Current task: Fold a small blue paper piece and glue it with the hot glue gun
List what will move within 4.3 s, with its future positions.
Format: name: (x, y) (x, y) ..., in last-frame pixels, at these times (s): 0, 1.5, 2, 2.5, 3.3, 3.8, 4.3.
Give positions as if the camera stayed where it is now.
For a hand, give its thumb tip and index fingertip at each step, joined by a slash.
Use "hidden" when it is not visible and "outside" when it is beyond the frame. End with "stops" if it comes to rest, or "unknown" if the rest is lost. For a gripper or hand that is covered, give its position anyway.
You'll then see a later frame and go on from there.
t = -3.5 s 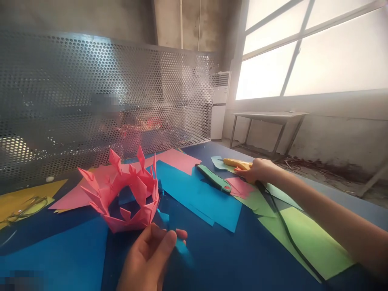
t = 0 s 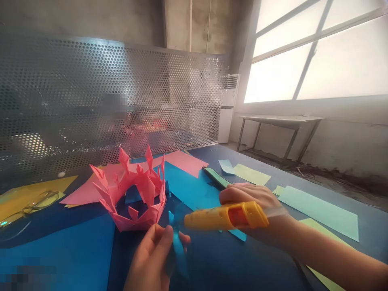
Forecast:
yellow hot glue gun: (232, 217) (228, 210) (228, 210) (230, 203) (229, 224) (228, 204) (230, 225)
right hand: (222, 204)/(228, 209) (222, 203)/(222, 203) (224, 202)/(224, 204) (226, 199)/(228, 202) (219, 212)/(225, 214) (226, 198)/(230, 203) (219, 210)/(225, 212)

